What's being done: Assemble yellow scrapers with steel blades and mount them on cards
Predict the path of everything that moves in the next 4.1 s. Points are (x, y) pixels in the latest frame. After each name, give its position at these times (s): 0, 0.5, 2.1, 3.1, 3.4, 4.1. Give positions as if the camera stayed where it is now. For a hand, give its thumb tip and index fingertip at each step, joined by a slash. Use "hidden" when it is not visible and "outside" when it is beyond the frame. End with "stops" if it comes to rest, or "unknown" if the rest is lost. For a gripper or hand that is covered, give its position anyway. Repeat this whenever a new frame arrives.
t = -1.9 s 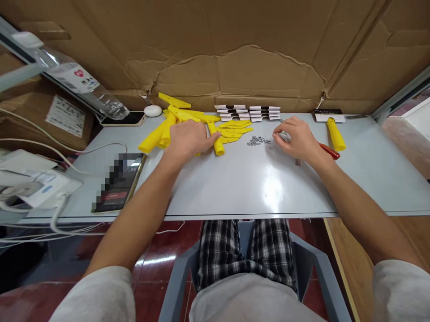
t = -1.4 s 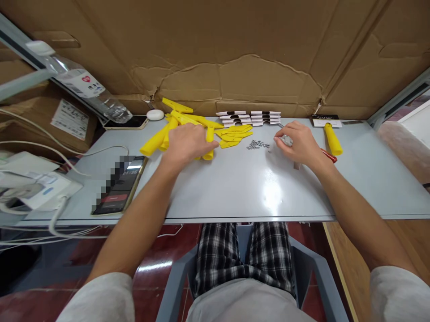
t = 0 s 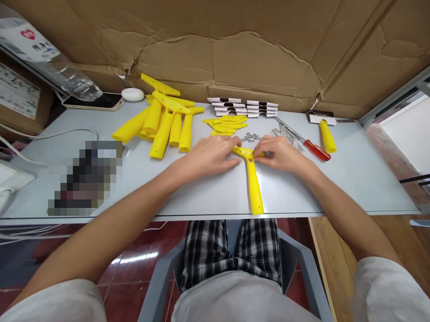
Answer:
steel blade: hidden hidden hidden (272, 139) (261, 139) (251, 146)
left hand: (237, 159)/(238, 149) (234, 122)/(234, 129) (239, 156)/(241, 147) (238, 154)/(239, 143) (236, 143)/(245, 135) (237, 144)/(241, 141)
right hand: (255, 158)/(253, 160) (280, 134)/(270, 129) (296, 150)/(295, 140) (279, 146)/(280, 138) (269, 145)/(269, 142) (260, 158)/(260, 146)

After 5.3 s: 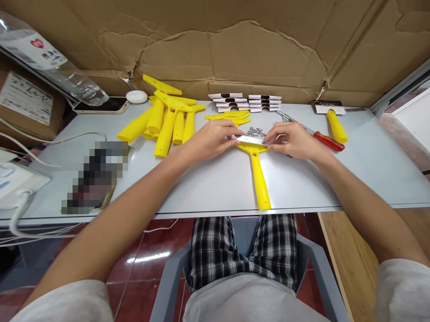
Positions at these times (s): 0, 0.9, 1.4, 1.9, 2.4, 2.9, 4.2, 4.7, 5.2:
left hand: (239, 141)/(244, 138) (240, 149)/(241, 147) (240, 146)/(242, 147) (238, 145)/(240, 146) (239, 145)/(239, 145) (238, 145)/(241, 142) (239, 144)/(242, 140) (220, 128)/(224, 120) (214, 127)/(222, 122)
right hand: (265, 149)/(264, 143) (264, 151)/(259, 149) (266, 148)/(260, 148) (266, 148)/(261, 149) (267, 147)/(262, 147) (266, 149)/(262, 147) (270, 144)/(265, 141) (282, 132)/(272, 132) (279, 133)/(272, 133)

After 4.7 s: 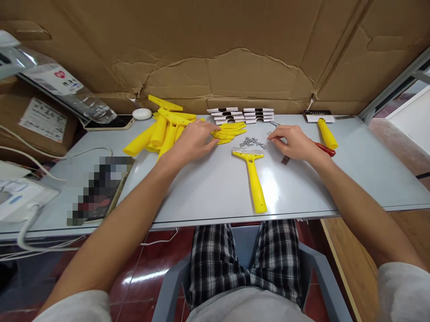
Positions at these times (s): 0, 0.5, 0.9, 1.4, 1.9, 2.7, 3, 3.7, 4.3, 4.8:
yellow clamp plate: (222, 136) (223, 138) (224, 137) (222, 137) (228, 132) (247, 144) (250, 145) (249, 151) stops
left hand: (217, 139)/(221, 132) (212, 138)/(220, 133) (213, 138)/(218, 139) (211, 132)/(216, 131) (219, 123)/(213, 121) (232, 139)/(230, 134) (238, 142)/(235, 139) (236, 151)/(238, 147) (235, 154)/(238, 149) (237, 155)/(237, 155)
right hand: (275, 141)/(266, 141) (273, 142)/(267, 142) (271, 143)/(267, 143) (270, 144)/(267, 144) (269, 143)/(264, 140) (261, 148)/(260, 144) (261, 150)/(261, 146) (262, 154)/(262, 151) (263, 156)/(263, 152) (262, 160)/(256, 153)

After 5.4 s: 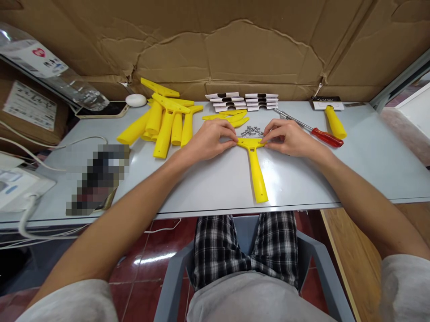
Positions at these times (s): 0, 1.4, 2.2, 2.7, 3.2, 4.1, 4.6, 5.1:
left hand: (237, 142)/(238, 144) (238, 174)/(230, 154) (235, 174)/(228, 153) (235, 174)/(225, 153) (234, 173)/(226, 154) (235, 132)/(240, 132) (237, 143)/(241, 133) (235, 143)/(241, 134)
right hand: (264, 146)/(260, 144) (277, 171)/(279, 151) (272, 170)/(273, 149) (272, 168)/(274, 149) (272, 169)/(273, 149) (276, 134)/(269, 130) (271, 127)/(261, 129) (260, 133)/(260, 131)

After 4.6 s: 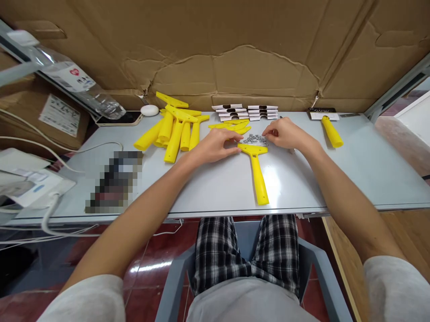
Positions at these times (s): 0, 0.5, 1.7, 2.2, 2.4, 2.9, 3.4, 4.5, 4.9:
yellow scraper handle: (257, 173) (258, 173) (261, 177) stops
left hand: (240, 150)/(243, 141) (237, 149)/(243, 141) (239, 152)/(246, 146) (240, 152)/(246, 146) (240, 154)/(247, 147) (240, 154)/(247, 147) (240, 154)/(247, 148) (241, 154)/(246, 153) (242, 154)/(246, 153)
right hand: (271, 136)/(262, 137) (261, 141)/(261, 138) (263, 139)/(257, 132) (266, 140)/(257, 134) (265, 140)/(257, 134) (264, 138)/(258, 133) (250, 151)/(248, 147) (262, 146)/(253, 151) (260, 147)/(251, 151)

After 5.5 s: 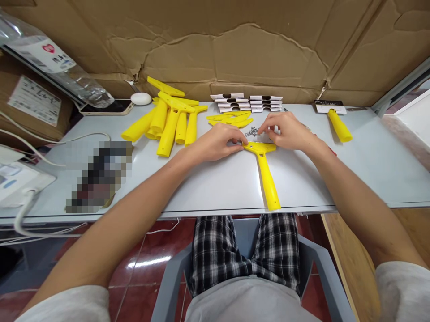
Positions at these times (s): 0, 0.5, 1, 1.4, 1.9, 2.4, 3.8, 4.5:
yellow scraper handle: (266, 175) (265, 173) (265, 173) (265, 173) (263, 170) (255, 159) (253, 155) (252, 155)
left hand: (243, 148)/(247, 147) (240, 148)/(246, 139) (234, 137)/(235, 133) (232, 134)/(234, 130) (289, 186)/(273, 187) (262, 178)/(251, 183) (256, 158)/(257, 145) (256, 158)/(255, 147)
right hand: (268, 133)/(257, 135) (280, 126)/(278, 125) (289, 121)/(283, 121) (292, 124)/(286, 125) (290, 124)/(285, 124) (287, 125)/(284, 125) (284, 125)/(281, 124) (262, 145)/(260, 142)

